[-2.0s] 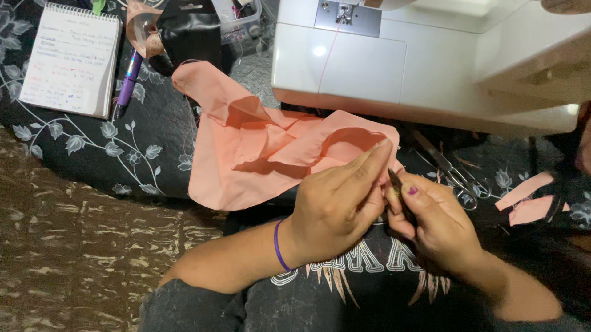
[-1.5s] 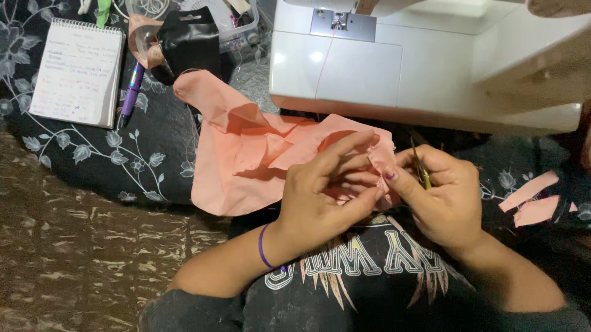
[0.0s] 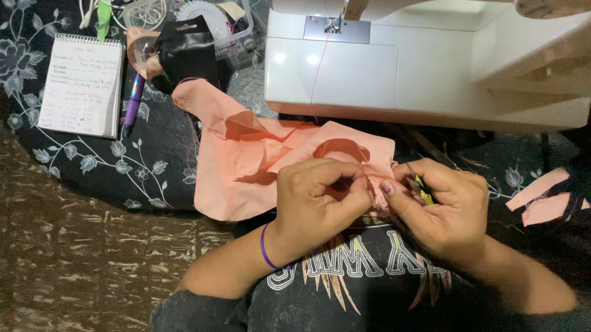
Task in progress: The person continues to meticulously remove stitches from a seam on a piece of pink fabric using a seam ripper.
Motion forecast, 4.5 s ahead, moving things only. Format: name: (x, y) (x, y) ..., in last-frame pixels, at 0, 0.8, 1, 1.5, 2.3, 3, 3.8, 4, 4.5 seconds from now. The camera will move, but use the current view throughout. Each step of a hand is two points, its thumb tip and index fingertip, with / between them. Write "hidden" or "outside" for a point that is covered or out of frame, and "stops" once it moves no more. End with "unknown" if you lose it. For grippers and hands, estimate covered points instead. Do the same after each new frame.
large pink fabric piece: (272, 157) (308, 162) (282, 158) (270, 158) (271, 157) (271, 155) (265, 157) stops
yellow-handled thread snips: (419, 189) (427, 172) (427, 167) (417, 171) (411, 175) (400, 179) (422, 210) (421, 213) (449, 170)
left hand: (366, 177)/(362, 184) (287, 145)/(293, 144) (210, 108)/(220, 107) (372, 182)/(365, 177) (354, 194)/(363, 200) (326, 200)/(329, 204) (379, 177)/(380, 167) (376, 174)/(376, 164) (357, 161)/(366, 160)
right hand: (386, 185)/(392, 187) (394, 173)/(391, 188) (395, 171)/(391, 185) (393, 171)/(387, 189) (387, 176)/(392, 188) (382, 186)/(401, 202) (366, 220)/(401, 169) (389, 186)/(392, 171) (411, 168)/(407, 174)

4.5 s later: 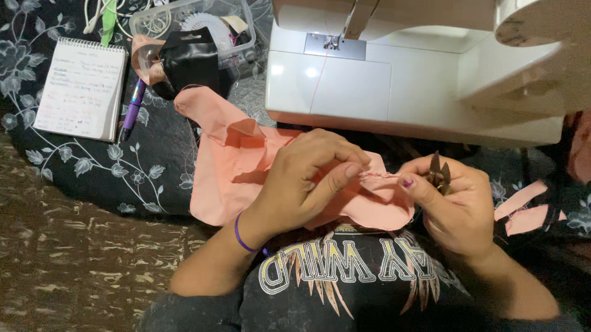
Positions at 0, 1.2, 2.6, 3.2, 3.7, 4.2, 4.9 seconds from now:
yellow-handled thread snips: (439, 179) (400, 197) (399, 194) (441, 176) (404, 186) (401, 183) (398, 181)
left hand: (355, 167)/(363, 167) (370, 169)/(361, 154) (376, 169)/(374, 145) (381, 174)/(375, 140) (375, 176)/(372, 135) (378, 177)/(377, 135) (381, 179)/(382, 135)
right hand: (404, 176)/(399, 183) (409, 190)/(385, 212) (411, 194)/(392, 214) (451, 178)/(421, 181) (407, 198)/(404, 178) stops

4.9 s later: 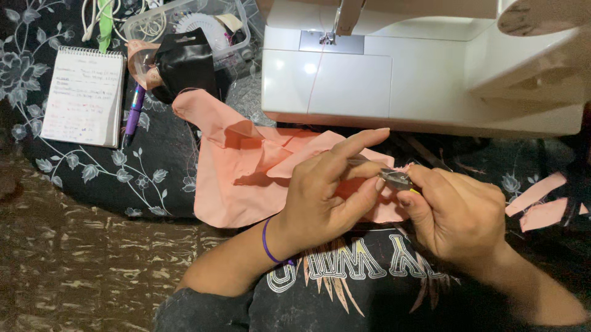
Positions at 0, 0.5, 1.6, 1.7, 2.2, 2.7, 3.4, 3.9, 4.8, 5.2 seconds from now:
large pink fabric piece: (270, 163) (270, 164) (265, 167) (264, 166) (261, 166) (256, 169) stops
yellow-handled thread snips: (401, 180) (423, 180) (422, 172) (420, 170) (425, 179) (405, 189) (395, 181) stops
left hand: (381, 179)/(381, 134) (379, 178)/(376, 133) (359, 171)/(350, 165) (356, 171)/(348, 167) (361, 175)/(368, 167) (361, 176)/(367, 163) (363, 178)/(370, 167) (364, 179)/(371, 168) stops
right hand: (408, 197)/(405, 174) (433, 193)/(421, 175) (398, 184)/(395, 191) (397, 180)/(388, 187) (400, 185)/(395, 188) (404, 202)/(406, 206) (395, 194)/(393, 180) (397, 194)/(404, 185) (394, 194)/(405, 184) (400, 195)/(402, 187)

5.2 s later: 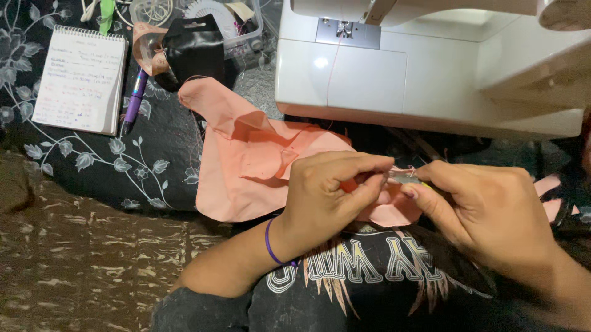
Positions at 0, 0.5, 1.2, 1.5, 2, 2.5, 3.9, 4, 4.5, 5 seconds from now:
large pink fabric piece: (272, 161) (278, 160) (280, 158) (278, 155) (283, 153) (282, 155) stops
yellow-handled thread snips: (410, 179) (422, 176) (422, 148) (435, 177) (410, 177) (409, 176) (417, 178) stops
left hand: (382, 174)/(389, 165) (384, 179)/(389, 139) (391, 175)/(387, 148) (385, 168)/(389, 164) (389, 169)/(394, 153) (390, 169)/(395, 155) (396, 175)/(402, 160) stops
right hand: (412, 190)/(412, 183) (406, 180)/(393, 163) (399, 159)/(398, 170) (445, 185)/(427, 182) (411, 188)/(405, 176) (411, 188)/(413, 177) (420, 190)/(433, 193) (423, 190)/(435, 193) (423, 192)/(433, 187) (423, 192)/(432, 187)

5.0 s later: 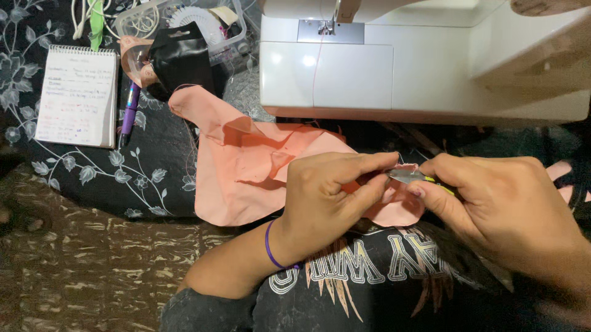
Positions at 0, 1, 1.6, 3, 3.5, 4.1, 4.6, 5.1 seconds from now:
large pink fabric piece: (268, 163) (278, 166) (280, 165) (283, 166) (278, 166) stops
yellow-handled thread snips: (414, 176) (434, 178) (430, 159) (435, 164) (501, 143) (453, 162) (480, 157) (436, 173)
left hand: (383, 175)/(394, 158) (399, 184)/(391, 146) (397, 174)/(375, 174) (383, 155)/(392, 146) (367, 160)/(379, 162) (370, 167)/(390, 171) (360, 157)/(381, 165) (397, 179)/(376, 148)
right hand: (417, 189)/(428, 183) (412, 178)/(400, 168) (402, 161)/(399, 170) (387, 177)/(390, 157) (459, 136)/(458, 140) (415, 155)/(415, 157) (444, 149)/(449, 136) (409, 183)/(396, 188)

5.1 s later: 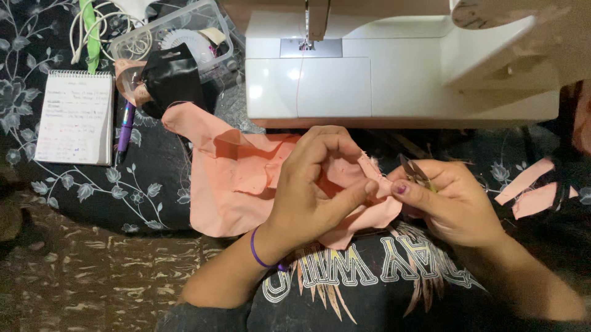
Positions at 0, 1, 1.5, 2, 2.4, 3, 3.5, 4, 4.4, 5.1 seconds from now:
yellow-handled thread snips: (418, 176) (402, 200) (401, 197) (402, 194) (402, 194) (406, 191) (401, 191) (424, 189) (410, 209) (402, 202)
left hand: (376, 184)/(355, 155) (381, 181)/(358, 160) (382, 180)/(358, 159) (384, 178)/(360, 159) (380, 176)/(364, 156) (386, 176)/(363, 156) (383, 175)/(363, 150) (383, 175)/(360, 147) (387, 176)/(372, 150) (389, 173)/(381, 154)
right hand: (392, 187)/(381, 193) (413, 205)/(402, 224) (413, 201)/(404, 225) (413, 199)/(416, 226) (413, 197)/(410, 223) (414, 192)/(410, 219) (411, 200)/(402, 201) (428, 200)/(416, 191) (391, 196)/(399, 173) (394, 197)/(403, 170)

